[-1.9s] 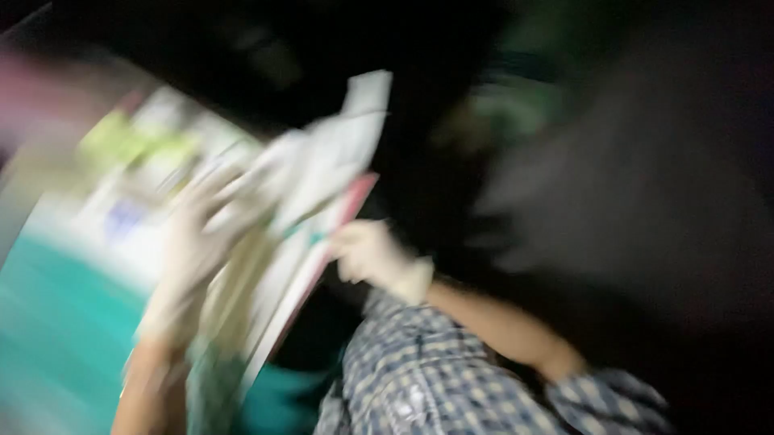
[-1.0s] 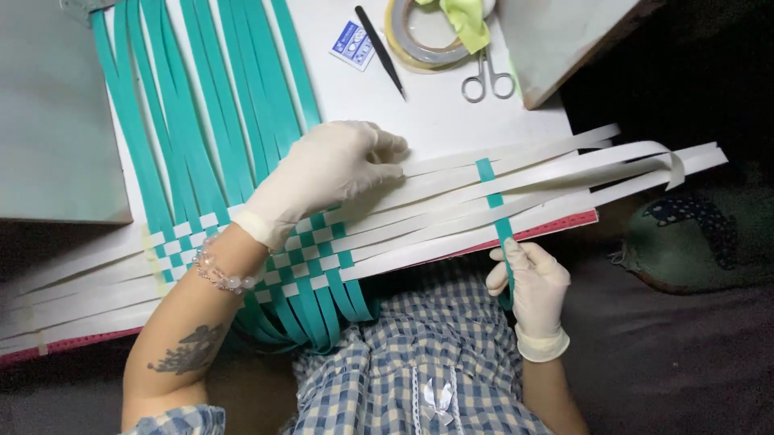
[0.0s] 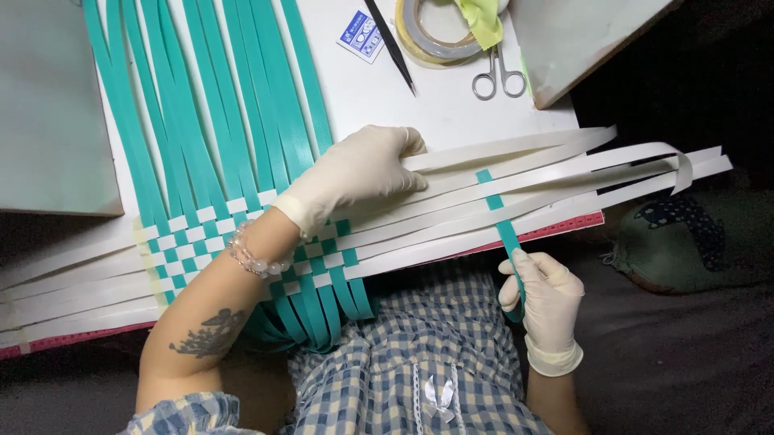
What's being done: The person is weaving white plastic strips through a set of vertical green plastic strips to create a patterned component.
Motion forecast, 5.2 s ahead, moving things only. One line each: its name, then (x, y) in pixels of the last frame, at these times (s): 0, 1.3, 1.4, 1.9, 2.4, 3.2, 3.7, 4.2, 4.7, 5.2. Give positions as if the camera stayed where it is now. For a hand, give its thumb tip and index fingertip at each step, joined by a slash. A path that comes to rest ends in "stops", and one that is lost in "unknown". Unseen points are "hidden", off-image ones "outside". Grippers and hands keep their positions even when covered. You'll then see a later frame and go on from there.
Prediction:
green plastic strip: (507, 234) (493, 229) (493, 230) (485, 232) (483, 233) (411, 219) (390, 221) (383, 226) (374, 227) (375, 224)
white plastic strip: (429, 161) (501, 140) (504, 143) (500, 143) (383, 162) stops
left hand: (426, 187)/(418, 162) (459, 157)/(483, 151) (458, 161)/(480, 154) (444, 163)/(462, 155) (440, 173)/(458, 157) (315, 16)/outside (375, 116)/(276, 10) (372, 148)/(332, 89) (360, 112)/(321, 39) (347, 86)/(314, 15)
right hand: (513, 254)/(503, 266) (496, 234)/(485, 254) (495, 234)/(484, 254) (490, 235)/(481, 251) (486, 247)/(471, 259) (443, 317)/(426, 307) (415, 308)/(394, 308) (409, 312)/(387, 309) (398, 300)/(371, 311) (402, 307)/(387, 316)

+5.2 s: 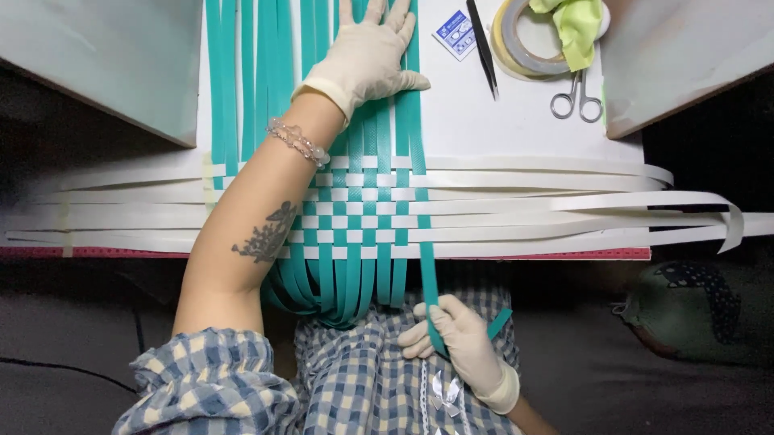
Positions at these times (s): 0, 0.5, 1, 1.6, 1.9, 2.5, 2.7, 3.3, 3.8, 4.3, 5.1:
green plastic strip: (424, 221) (415, 221) (417, 154) (410, 226) stops
left hand: (430, 84)/(415, 11) (429, 79)/(414, 4) (436, 285)/(440, 190) (322, 273)/(306, 211) (306, 267)/(284, 140) (314, 256)/(305, 140) (332, 265)/(313, 140) (331, 262)/(313, 148) (435, 284)/(438, 149) (422, 279)/(425, 149) (437, 272)/(413, 159)
right hand: (434, 307)/(415, 312) (408, 300)/(393, 314) (411, 308)/(396, 313) (457, 319)/(459, 293) (392, 294)/(392, 166) (385, 277)/(381, 147) (372, 275)/(383, 148) (379, 270)/(383, 154) (425, 261)/(441, 156) (425, 253)/(443, 156) (423, 260)/(440, 161)

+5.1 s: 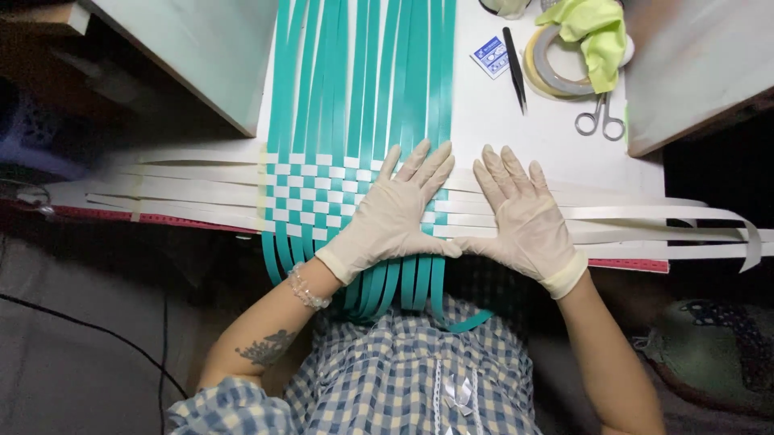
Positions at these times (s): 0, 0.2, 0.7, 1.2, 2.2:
right hand: (453, 253)/(476, 164) (472, 229)/(493, 156) (554, 303)/(546, 268) (527, 282)/(506, 261) (520, 286)/(509, 256)

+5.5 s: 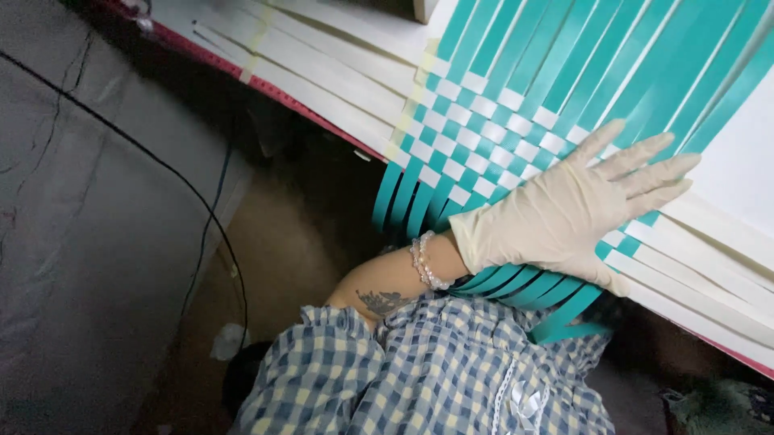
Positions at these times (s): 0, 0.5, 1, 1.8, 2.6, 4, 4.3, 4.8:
left hand: (627, 303)/(690, 181) (628, 306)/(698, 184) (642, 304)/(707, 184) (634, 297)/(714, 182) (628, 296)/(708, 185) (624, 290)/(694, 180) (625, 291)/(693, 184) (623, 290)/(694, 187)

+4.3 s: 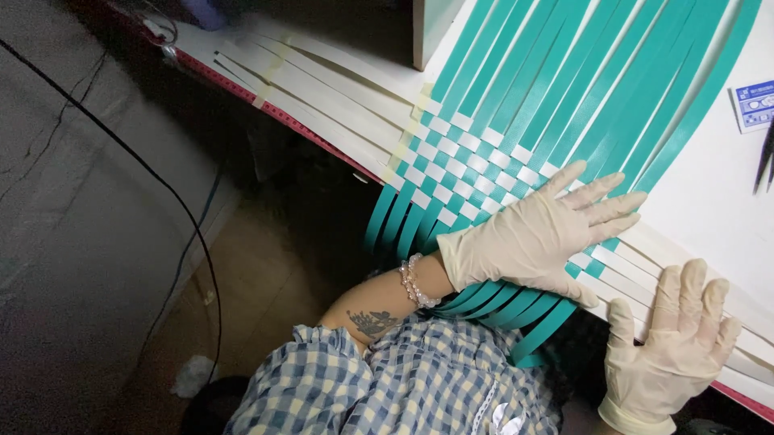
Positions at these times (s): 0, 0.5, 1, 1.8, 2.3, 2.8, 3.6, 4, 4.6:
left hand: (589, 310)/(637, 216) (588, 310)/(638, 218) (593, 310)/(639, 221) (446, 193)/(444, 168) (488, 288)/(488, 196) (580, 325)/(590, 274) (581, 316)/(591, 287) (583, 310)/(595, 277) (580, 307)/(600, 268)
right hand: (616, 300)/(673, 266) (617, 303)/(674, 269) (619, 305)/(676, 273) (601, 308)/(656, 273) (636, 319)/(723, 298) (599, 318)/(657, 287) (593, 315)/(652, 284) (669, 357)/(686, 336) (745, 369)/(667, 297)

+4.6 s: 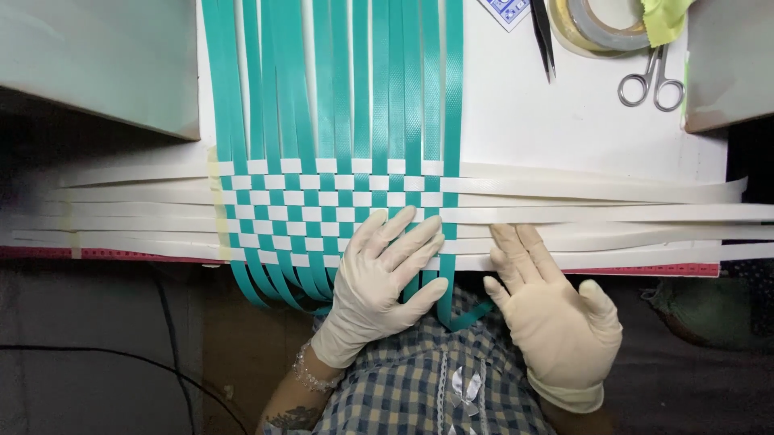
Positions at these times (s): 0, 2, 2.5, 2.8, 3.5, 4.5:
left hand: (447, 279)/(442, 236) (437, 266)/(435, 233) (443, 272)/(438, 239) (440, 270)/(432, 235) (436, 261)/(426, 227) (435, 262)/(423, 232)

